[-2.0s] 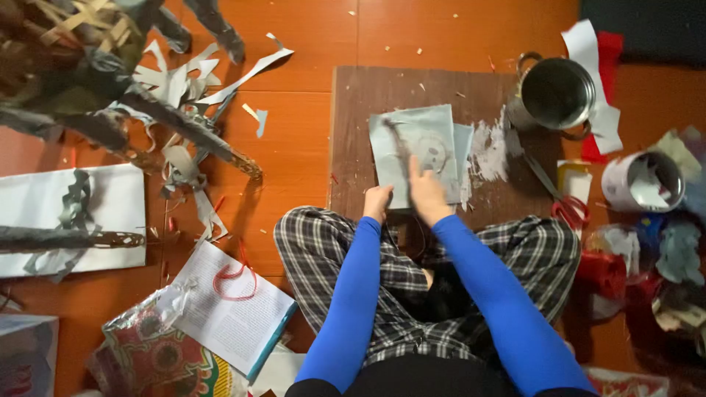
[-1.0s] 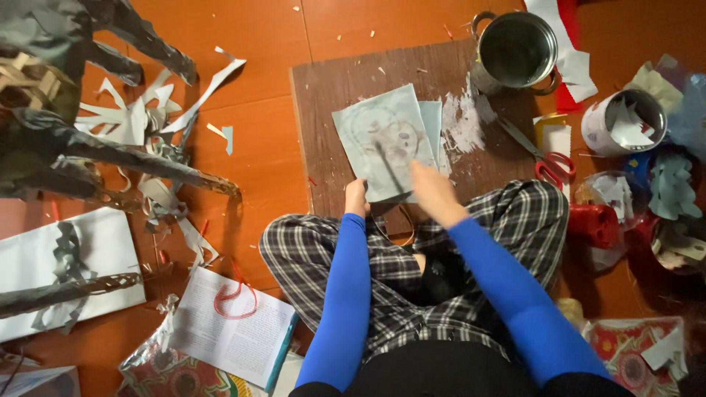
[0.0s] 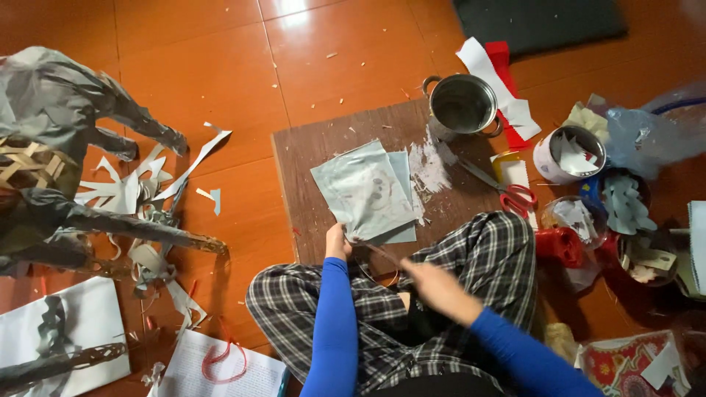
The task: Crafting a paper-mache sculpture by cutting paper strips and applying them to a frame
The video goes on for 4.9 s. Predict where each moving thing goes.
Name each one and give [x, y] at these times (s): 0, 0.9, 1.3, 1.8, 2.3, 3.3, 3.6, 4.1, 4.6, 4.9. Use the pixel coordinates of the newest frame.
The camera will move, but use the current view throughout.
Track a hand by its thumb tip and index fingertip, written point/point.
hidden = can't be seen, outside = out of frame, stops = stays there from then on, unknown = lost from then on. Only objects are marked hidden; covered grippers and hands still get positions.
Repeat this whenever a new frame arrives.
wooden glue sticks: [384, 255] [472, 151] [472, 151] [472, 151] [472, 151] [472, 151] [472, 151] [468, 121] [461, 132] [443, 122]
gray paper sheet with faint drawing: [363, 192] [371, 199] [421, 177] [426, 199] [427, 200] [422, 186] [412, 196] stops
small woven bamboo animal frame: [44, 149] [44, 149] [54, 154] [56, 136] [145, 150] [220, 204] [224, 195] [222, 194] [226, 191] [221, 188]
left hand: [345, 217]/[346, 217] [345, 206]/[342, 201] [167, 211]/[154, 223] [151, 190]/[136, 193] [102, 237]/[91, 229] [298, 201]/[301, 219] [301, 187]/[306, 192] [315, 200]/[319, 199] [319, 190]/[318, 194] [309, 188]/[313, 188]
right hand: [416, 278]/[399, 257] [377, 199]/[378, 198] [463, 188]/[461, 188] [470, 200]/[462, 192] [476, 198]/[470, 189] [406, 235]/[396, 227] [409, 247]/[390, 235] [483, 135]/[484, 134] [485, 149]/[482, 139] [467, 141]/[458, 141]

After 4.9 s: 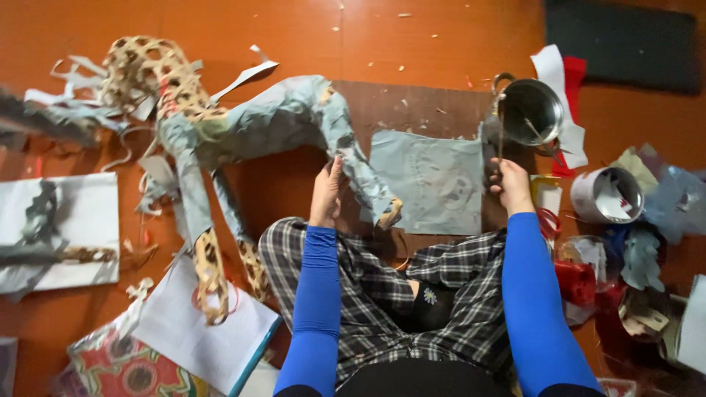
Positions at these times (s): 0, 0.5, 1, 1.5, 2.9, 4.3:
wooden glue sticks: [501, 135] [411, 185] [379, 200] [384, 189] [533, 157] [533, 157]
small woven bamboo animal frame: [252, 127] [258, 136] [250, 139] [249, 140] [239, 143] [239, 131]
left hand: [340, 156]/[338, 158] [338, 159]/[348, 154] [340, 161]/[340, 151] [343, 164]/[348, 160] [334, 167]/[343, 162] [326, 178]/[315, 172]
right hand: [504, 160]/[494, 157] [448, 205]/[438, 196] [432, 219]/[423, 207] [424, 214]/[419, 205] [343, 161]/[351, 174] [400, 251]/[403, 228]

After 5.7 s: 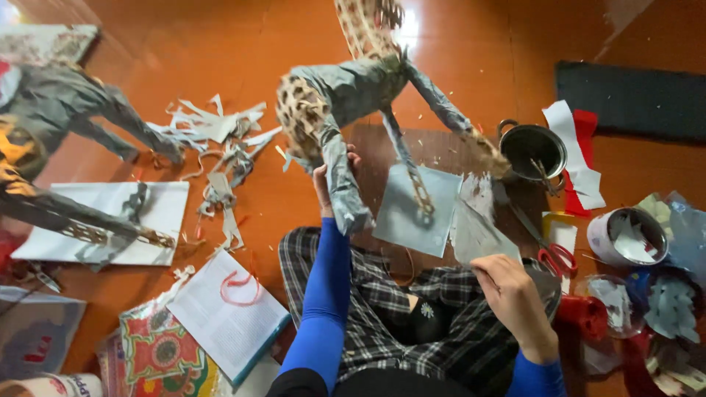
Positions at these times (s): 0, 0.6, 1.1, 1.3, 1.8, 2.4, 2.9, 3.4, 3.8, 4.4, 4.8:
gray paper sheet with faint drawing: [481, 229] [414, 203] [441, 260] [448, 232] [368, 235] [364, 234] [363, 240] [363, 231] [339, 210] [341, 202] [349, 196]
small woven bamboo animal frame: [347, 88] [345, 135] [345, 135] [345, 135] [345, 135] [354, 121] [350, 128] [366, 124] [365, 128] [354, 131] [354, 134]
left hand: [325, 163]/[346, 147] [372, 275]/[397, 225] [417, 289]/[429, 277] [401, 281]/[402, 271] [329, 226]/[323, 216] [337, 177]/[336, 160] [333, 172]/[332, 156] [337, 163]/[326, 148] [369, 200]/[339, 188] [354, 196]/[325, 196] [375, 194]/[332, 196]
right hand: [475, 274]/[474, 265] [417, 274]/[411, 269] [442, 295]/[435, 291] [441, 189]/[423, 181] [341, 172]/[334, 150] [337, 170]/[339, 165] [344, 189]/[348, 174] [345, 177]/[362, 170] [338, 176]/[354, 176] [353, 180]/[350, 188] [360, 214]/[365, 198]

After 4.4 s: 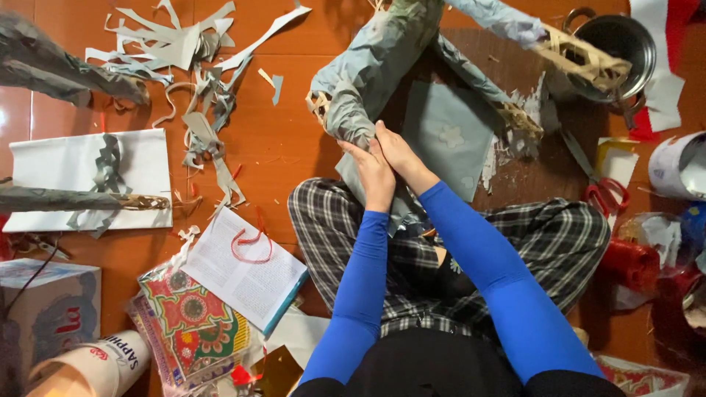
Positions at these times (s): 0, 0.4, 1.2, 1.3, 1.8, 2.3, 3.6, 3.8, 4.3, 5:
wooden glue sticks: [624, 108] [624, 108] [624, 108] [624, 108] [624, 108] [624, 108] [644, 90] [634, 85] [640, 93] [577, 126]
gray paper sheet with faint drawing: [359, 143] [369, 138] [375, 148] [377, 145] [378, 142] [379, 143] outside stops
gray paper sheet with flower mark: [448, 137] [448, 137] [448, 137] [448, 137] [448, 137] [448, 137] [448, 137] [478, 144] [465, 123] [472, 120]
small woven bamboo animal frame: [375, 55] [377, 61] [379, 62] [381, 60] [380, 49] [379, 51] outside stops
left hand: [376, 141]/[340, 141] [402, 137]/[348, 139] [400, 144]/[392, 145] [401, 144]/[396, 145] [381, 130]/[383, 136] [378, 129]/[382, 133] [417, 169]/[405, 151] [426, 167]/[419, 166] [428, 161]/[416, 155] [437, 153]/[428, 151]
right hand: [375, 122]/[369, 128] [387, 171]/[392, 146] [412, 211]/[395, 185] [415, 209]/[395, 184] [432, 216]/[408, 176] [417, 230]/[409, 176] [638, 122]/[649, 109] [631, 104]/[631, 96] [613, 127]/[612, 122] [568, 165]/[568, 153]

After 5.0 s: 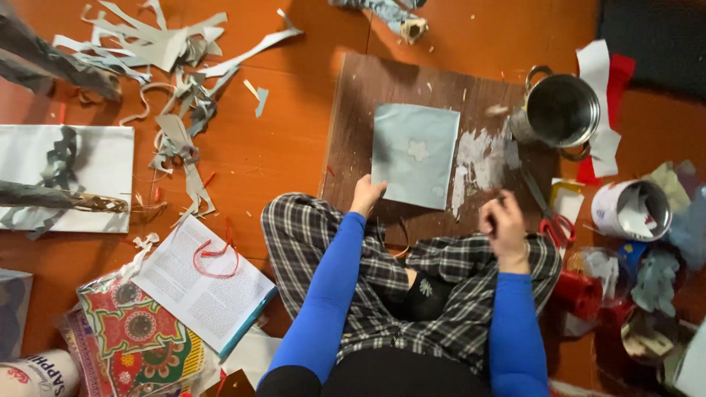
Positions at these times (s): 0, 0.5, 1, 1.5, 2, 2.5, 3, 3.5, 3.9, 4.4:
wooden glue sticks: [496, 165] [391, 131] [430, 210] [419, 169] [455, 140] [404, 224] [553, 152] [480, 155] stops
gray paper sheet with flower mark: [415, 154] [406, 143] [399, 147] [398, 152] [404, 150] [410, 160] [406, 171] [415, 161] [486, 149] [494, 193]
large woven bamboo animal frame: [28, 66] [28, 66] [28, 66] [28, 66] [28, 66] [28, 66] [28, 66] [28, 66] outside outside
left hand: [389, 183]/[382, 181] [378, 171]/[373, 174] [378, 186]/[372, 181] [370, 181]/[368, 179] [374, 176]/[369, 176] [371, 180]/[377, 181] [383, 188]/[381, 190] [356, 176]/[355, 168] [64, 218]/[12, 231] [72, 171]/[41, 170]
right hand: [495, 199]/[495, 190] [402, 171]/[401, 146] [434, 248]/[434, 228] [425, 207]/[427, 184] [452, 175]/[457, 163] [416, 263]/[412, 237] [521, 154]/[544, 126] [441, 168]/[442, 167] [543, 163]/[539, 154] [549, 179]/[548, 176]

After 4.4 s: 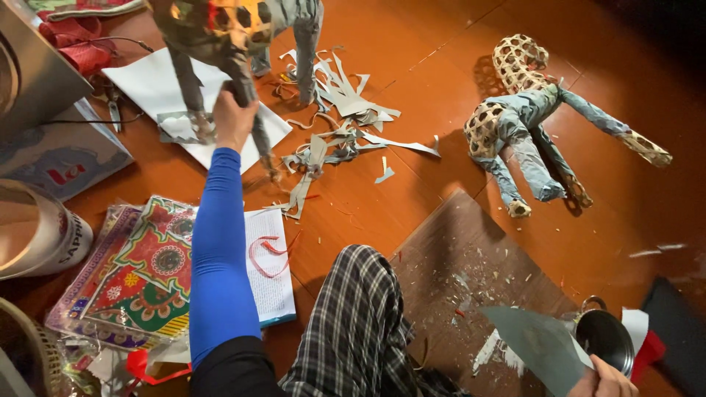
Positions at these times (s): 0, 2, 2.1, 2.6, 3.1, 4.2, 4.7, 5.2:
gray paper sheet with flower mark: [538, 344] [500, 346] [490, 349] [483, 334] [496, 339] [423, 244] [414, 242] [404, 244]
large woven bamboo animal frame: [243, 22] [369, 150] [357, 159] [377, 55] [441, 53] [420, 144] [424, 142] [416, 146]
left hand: [258, 100]/[243, 85] [374, 263]/[383, 258] [376, 255]/[383, 253] [435, 173]/[415, 122] [418, 155]/[432, 141] [402, 213]/[393, 182] [403, 191]/[404, 173] [395, 195]/[399, 170]
right hand: [591, 365]/[593, 361] [530, 379]/[538, 373] [523, 382]/[529, 376] [524, 372]/[527, 358] [528, 353]/[539, 355] [406, 172]/[419, 182] [399, 166]/[405, 168] [399, 201]/[407, 186]

